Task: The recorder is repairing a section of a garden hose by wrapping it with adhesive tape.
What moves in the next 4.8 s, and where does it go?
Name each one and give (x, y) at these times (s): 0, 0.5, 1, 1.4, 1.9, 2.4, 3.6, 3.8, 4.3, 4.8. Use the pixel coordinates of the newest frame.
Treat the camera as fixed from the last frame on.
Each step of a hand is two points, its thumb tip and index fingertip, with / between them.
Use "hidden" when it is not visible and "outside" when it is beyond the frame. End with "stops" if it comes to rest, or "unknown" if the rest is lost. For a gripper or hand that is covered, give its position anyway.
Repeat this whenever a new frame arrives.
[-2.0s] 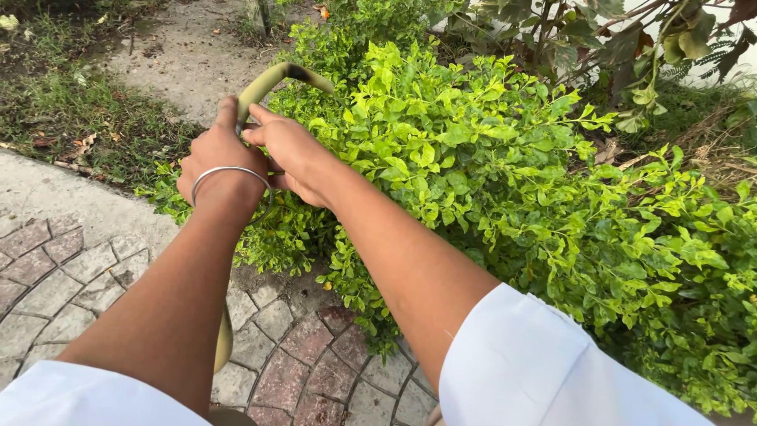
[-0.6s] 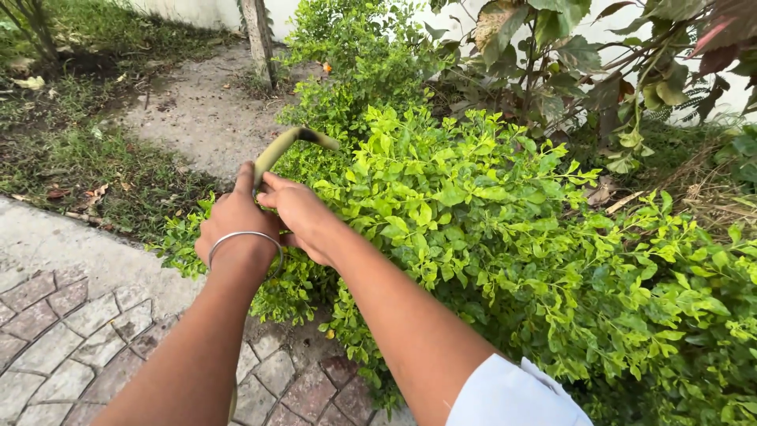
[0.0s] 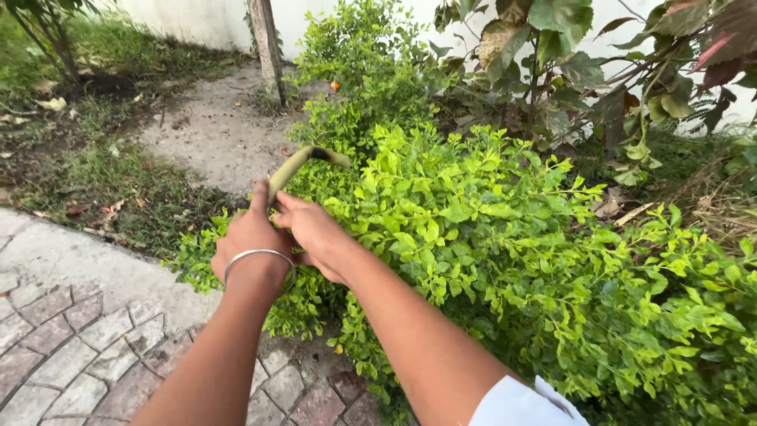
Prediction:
yellow-green garden hose with white tape: (278, 181) (278, 184) (278, 184) (280, 182) (286, 181) (282, 187) (278, 187) (275, 193) (259, 205) (248, 212)
left hand: (284, 230)/(261, 181) (282, 232)/(261, 185) (282, 234)/(264, 186) (273, 228)/(265, 185) (284, 234)/(270, 186) (282, 235)/(270, 189) (273, 205)/(261, 190) (271, 208)/(259, 201) (263, 217)/(250, 219) (251, 223)/(240, 222)
right hand: (278, 218)/(275, 190) (277, 220)/(272, 193) (265, 214)/(294, 185) (245, 232)/(255, 204) (250, 229)/(271, 194) (250, 235)/(266, 198) (267, 204)/(264, 196) (268, 215)/(259, 212) (260, 223)/(250, 218) (232, 238)/(234, 233)

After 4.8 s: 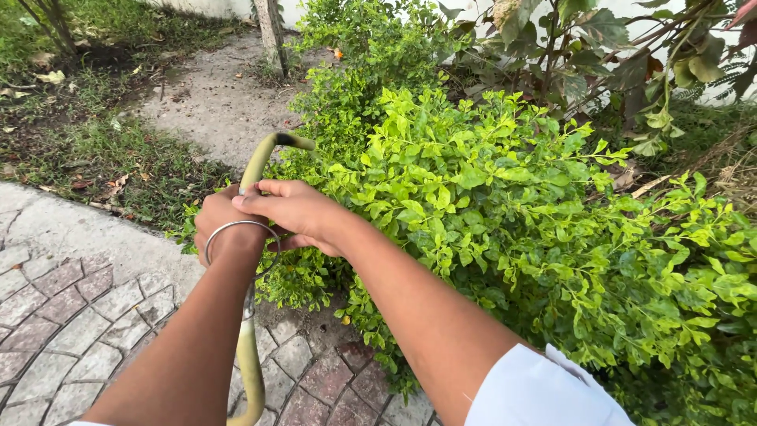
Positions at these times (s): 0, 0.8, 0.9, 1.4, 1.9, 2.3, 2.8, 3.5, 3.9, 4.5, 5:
yellow-green garden hose with white tape: (251, 178) (274, 172) (275, 171) (288, 231) (289, 232) (300, 241) (304, 248) (306, 254) (312, 256) (306, 243) (307, 246)
left hand: (255, 189)/(243, 189) (278, 197)/(268, 187) (280, 199)/(269, 188) (275, 190)/(267, 209) (281, 201)/(278, 194) (284, 199)/(288, 198) (283, 189)/(290, 205) (291, 195)/(295, 187) (296, 192)/(296, 179) (292, 182)/(274, 162) (297, 187)/(284, 161)
right hand: (235, 201)/(238, 198) (244, 195)/(258, 186) (245, 197)/(259, 186) (271, 186)/(268, 199) (280, 202)/(273, 196) (285, 223)/(297, 194) (284, 202)/(278, 201) (288, 227)/(294, 202) (289, 232)/(301, 198) (295, 194)/(289, 214) (304, 197)/(295, 217)

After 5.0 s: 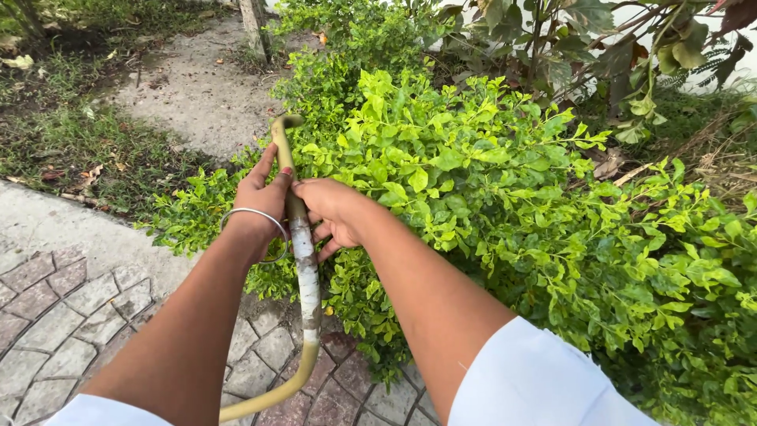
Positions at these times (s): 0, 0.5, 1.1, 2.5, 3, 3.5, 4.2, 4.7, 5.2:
left hand: (289, 171)/(274, 146) (293, 176)/(279, 148) (293, 176)/(283, 147) (295, 178)/(289, 153) stops
right hand: (296, 181)/(287, 201) (296, 184)/(289, 207) (292, 199)/(287, 208) (276, 230)/(286, 210) stops

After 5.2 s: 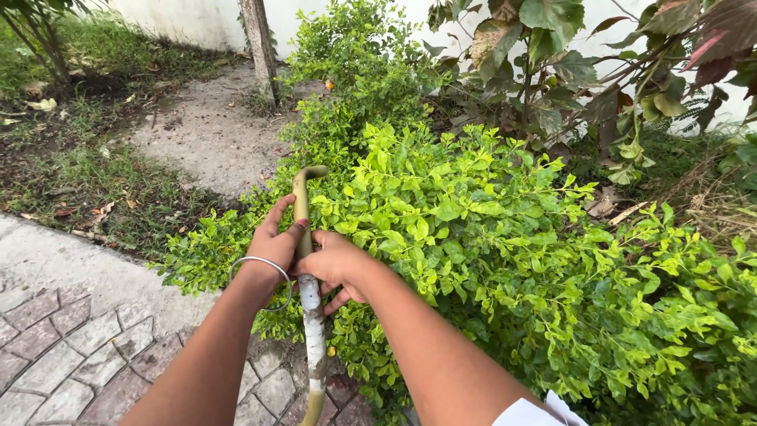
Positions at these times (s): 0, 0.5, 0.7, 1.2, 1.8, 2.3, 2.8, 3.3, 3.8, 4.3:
right hand: (290, 273)/(298, 255) (287, 276)/(297, 259) (288, 277)/(298, 260) (289, 277)/(297, 264) (291, 276)/(299, 261) (291, 277)/(298, 260) (304, 278)/(300, 262) (299, 262)/(297, 265) (306, 273)/(299, 267) (297, 272)/(298, 265)

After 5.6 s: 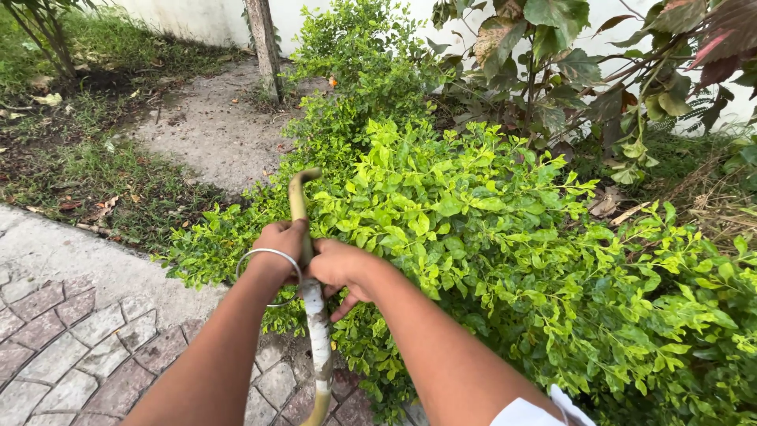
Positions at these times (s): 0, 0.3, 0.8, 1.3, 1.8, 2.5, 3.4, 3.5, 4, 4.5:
yellow-green garden hose with white tape: (311, 288) (304, 298) (304, 305) (287, 334) (292, 316) (298, 296) stops
left hand: (306, 217)/(306, 234) (294, 224)/(286, 252) (288, 225)/(281, 244) (271, 228)/(264, 214) (279, 222)/(274, 203) (289, 205)/(286, 189) (298, 209)/(291, 188) stops
right hand: (301, 279)/(296, 263) (287, 283)/(288, 277) (276, 283)/(280, 254) (270, 287)/(283, 236) (273, 261)/(282, 226) (285, 260)/(297, 214) (293, 254)/(302, 216) (291, 255)/(301, 218) (284, 252)/(298, 212) (285, 255)/(296, 215)

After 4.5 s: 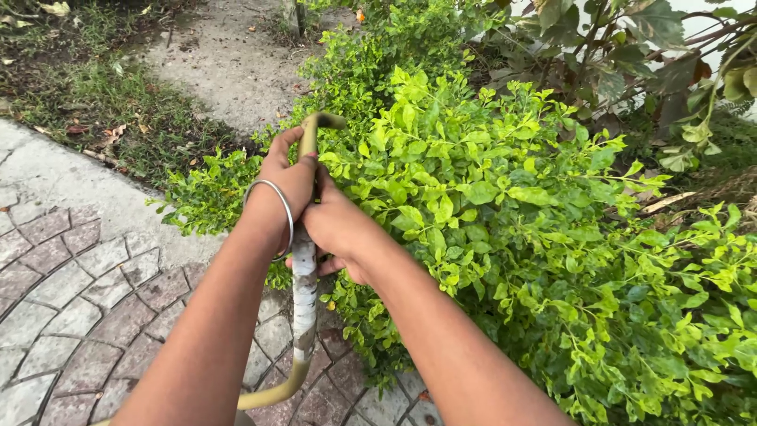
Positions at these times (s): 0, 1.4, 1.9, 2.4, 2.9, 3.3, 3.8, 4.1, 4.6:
yellow-green garden hose with white tape: (304, 250) (309, 254) (308, 259) (308, 260) (305, 268) (304, 267) (307, 269) (305, 269) (306, 276)
left hand: (311, 154)/(302, 130) (310, 158)/(296, 129) (301, 166)/(280, 135) (302, 166)/(284, 140) (306, 174)/(290, 151) (306, 175)/(291, 151) (309, 177)/(301, 159) (309, 178)/(298, 156) (312, 179)/(300, 162)
right hand: (288, 207)/(305, 161) (290, 213)/(299, 169) (286, 213)/(293, 176) (286, 214)/(293, 177) (289, 219)/(298, 185) (286, 219)/(297, 184) (290, 224)/(297, 188) (287, 222)/(298, 191) (288, 233)/(290, 204)

